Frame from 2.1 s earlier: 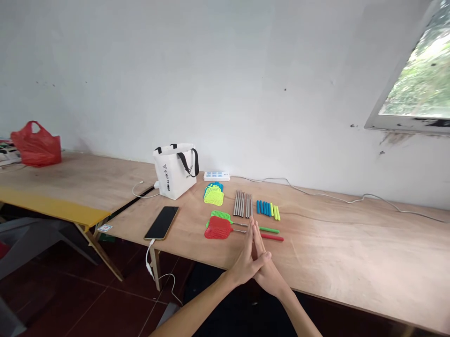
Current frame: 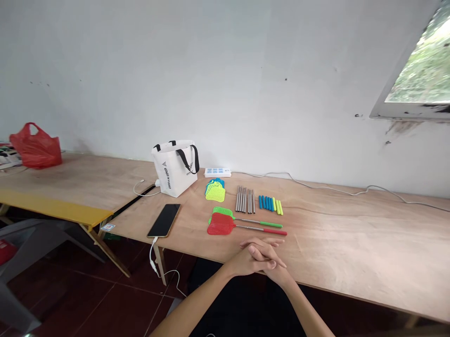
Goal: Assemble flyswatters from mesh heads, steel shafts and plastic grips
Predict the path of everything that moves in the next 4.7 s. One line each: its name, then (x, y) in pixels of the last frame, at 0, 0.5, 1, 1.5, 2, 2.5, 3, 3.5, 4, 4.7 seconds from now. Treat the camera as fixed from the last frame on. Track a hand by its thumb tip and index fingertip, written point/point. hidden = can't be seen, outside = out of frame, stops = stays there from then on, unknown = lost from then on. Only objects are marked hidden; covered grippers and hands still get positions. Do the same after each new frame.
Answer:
red and green flyswatter pair: (241, 225) (241, 225) (241, 225) (243, 227) (245, 226) (316, 204) (329, 225) stops
left hand: (279, 267)/(288, 270) (277, 270)/(286, 276) (272, 253)/(269, 223) (247, 230)/(249, 231) (248, 229)/(252, 230) (246, 224)/(253, 218) (249, 234)/(254, 237) (248, 235)/(253, 235) (247, 233)/(248, 226) (246, 233)/(248, 226)
right hand: (248, 248)/(240, 246) (247, 250)/(240, 244) (263, 240)/(259, 221) (266, 237)/(265, 238) (268, 236)/(267, 239) (333, 223)/(332, 226) (343, 242)/(338, 238) (343, 239)/(343, 233) (282, 242)/(280, 231) (278, 237)/(277, 228)

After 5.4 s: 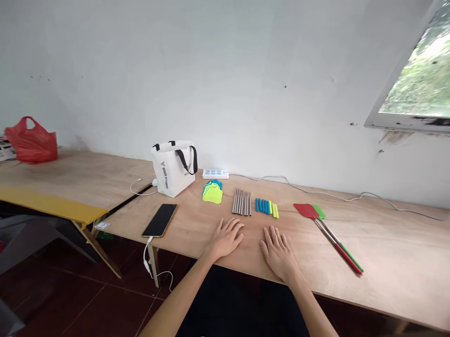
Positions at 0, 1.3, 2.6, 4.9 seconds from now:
steel shaft: hidden (259, 231) (237, 236) (228, 235)
steel shaft: hidden (258, 233) (242, 239) (228, 247)
yellow plastic grip: (277, 211) (277, 211) (279, 212) (282, 233)
yellow plastic grip: (274, 211) (274, 211) (277, 212) (279, 234)
left hand: (242, 236)/(245, 227) (243, 236)/(244, 224) (246, 237)/(252, 235) (218, 197)/(210, 187)
right hand: (262, 244)/(264, 230) (260, 266)/(251, 257) (281, 219)/(279, 220) (244, 250)/(236, 244)

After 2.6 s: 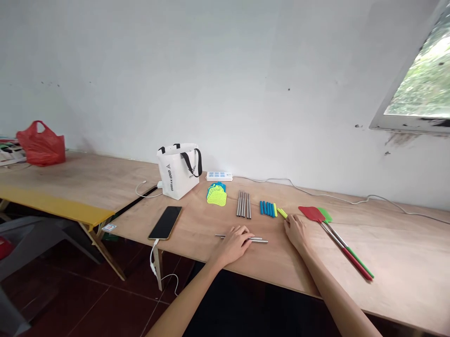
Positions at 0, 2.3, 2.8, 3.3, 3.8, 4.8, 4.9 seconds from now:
steel shaft: (243, 238) (233, 237) (233, 237) (236, 244) (242, 240) (244, 234) (244, 235)
steel shaft: (247, 242) (233, 249) (233, 249) (236, 247) (242, 244) (244, 239) (245, 240)
yellow plastic grip: (284, 214) (288, 236) (288, 236) (288, 236) (288, 236) (286, 236) (282, 237)
yellow plastic grip: (282, 214) (285, 237) stops
yellow mesh swatter head: (217, 197) (220, 194) (217, 198) (214, 204) (204, 224) stops
yellow mesh swatter head: hidden hidden hidden (213, 206) (203, 226) stops
left hand: (251, 240)/(257, 237) (222, 198)/(214, 189) unknown
right hand: (287, 221)/(284, 222) (250, 253)/(242, 246) (250, 253)/(242, 245) (257, 249)/(246, 244) (262, 246)/(252, 243) (284, 240)/(279, 233) (283, 240)/(279, 231)

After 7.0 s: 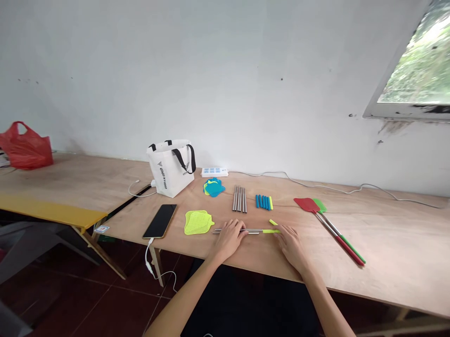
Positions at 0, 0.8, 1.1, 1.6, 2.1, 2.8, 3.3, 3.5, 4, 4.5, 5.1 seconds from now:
steel shaft: (241, 230) (239, 231) (236, 229) (233, 229) (231, 229) stops
yellow plastic grip: (272, 231) (266, 233) (266, 228) (260, 231) (256, 229) stops
yellow plastic grip: (277, 227) (277, 227) (277, 227) (277, 227) (277, 227) (270, 232) (268, 233) (266, 234) (260, 239) (261, 236) (259, 235)
left hand: (248, 232)/(245, 232) (250, 231)/(248, 236) (247, 230)/(246, 232) (248, 233)/(247, 233) (245, 231)/(246, 231) (252, 233)/(249, 237) (252, 232)/(249, 234) (252, 233)/(250, 235) (256, 242)/(253, 236) (253, 236)/(250, 237) (253, 237)/(249, 232)
right hand: (277, 234)/(270, 225) (272, 235)/(265, 232) (277, 229)/(272, 221) (274, 233)/(270, 232) (278, 231)/(271, 225) (277, 233)/(272, 234) (276, 234)/(270, 236) (274, 234)/(269, 237) (262, 240)/(257, 239) (267, 237)/(261, 235) (266, 237)/(259, 235)

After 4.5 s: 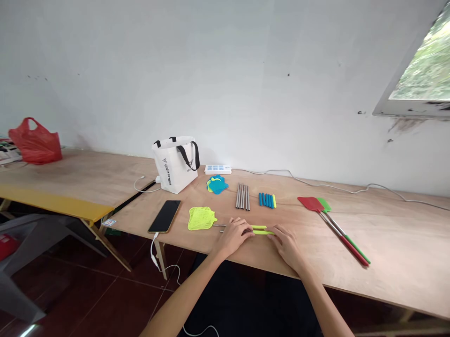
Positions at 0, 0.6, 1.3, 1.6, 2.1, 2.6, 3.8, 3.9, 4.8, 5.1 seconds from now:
steel shaft: (231, 226) (231, 226) (237, 226) (241, 221) (246, 220) (248, 221) (246, 226) (246, 228) (260, 213) (237, 229)
steel shaft: (238, 231) (237, 231) (238, 228) (243, 225) (246, 224) (248, 225) (246, 237) stops
yellow plastic grip: (257, 227) (257, 227) (260, 228) (263, 226) (266, 223) (269, 224) (271, 232) (272, 230) (282, 224) (260, 237)
yellow plastic grip: (264, 233) (262, 233) (264, 233) (269, 231) (269, 229) (270, 229) (276, 243) stops
yellow mesh swatter head: (202, 218) (202, 218) (202, 218) (202, 218) (202, 218) (202, 218) (205, 217) (207, 216) (227, 202) (217, 196)
left hand: (256, 233)/(253, 234) (256, 234)/(252, 229) (245, 233)/(253, 231) (243, 227)/(244, 226) (240, 225)/(243, 223) (242, 226)/(245, 224) (203, 227)/(199, 209) (204, 226)/(201, 206) (226, 201)/(227, 199) (215, 197)/(214, 194)
right hand: (270, 235)/(264, 232) (269, 235)/(262, 232) (269, 234)/(267, 235) (275, 232)/(273, 233) (274, 232)/(271, 231) (274, 232)/(269, 228) (265, 236)/(259, 234) (266, 235)/(261, 234) (280, 228)/(272, 219) (264, 247)/(248, 230)

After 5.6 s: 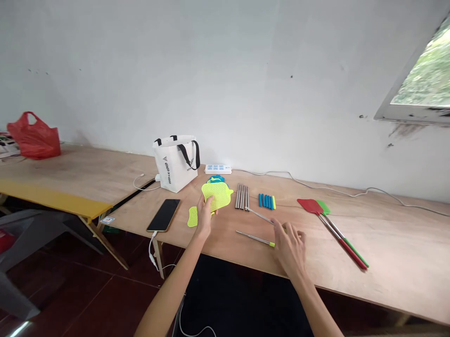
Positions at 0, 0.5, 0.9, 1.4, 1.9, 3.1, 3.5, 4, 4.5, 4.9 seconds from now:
steel shaft: (259, 215) (251, 246) (264, 232) (263, 224) (262, 224) (269, 233) (269, 231) (254, 221) stops
steel shaft: (253, 238) (251, 252) (259, 240) stops
yellow plastic grip: (281, 226) (276, 246) (287, 236) (291, 237) (291, 238) (307, 253) (310, 252) (278, 228) stops
yellow plastic grip: (280, 247) (285, 246) (289, 245) (289, 245) (289, 245) (289, 245) (289, 245) (289, 245) (292, 246) (293, 246)
yellow mesh swatter head: (217, 196) (224, 199) (226, 201) (232, 208) (236, 213) (246, 220) (246, 219) (226, 213) (225, 217) (225, 217)
left hand: (215, 196)/(214, 195) (222, 197)/(222, 197) (224, 199)/(225, 200) (228, 202)/(229, 207) (233, 206)/(235, 210) (246, 214)/(248, 213) (247, 215)/(248, 213) (225, 210)/(220, 205) (202, 214)/(198, 207) (206, 217)/(199, 207)
right hand: (282, 234)/(272, 222) (265, 243)/(261, 246) (275, 234)/(270, 221) (273, 232)/(269, 221) (271, 231)/(267, 222) (270, 234)/(265, 234) (270, 234)/(265, 229) (275, 232)/(268, 226) (260, 241)/(258, 241) (261, 240)/(259, 243)

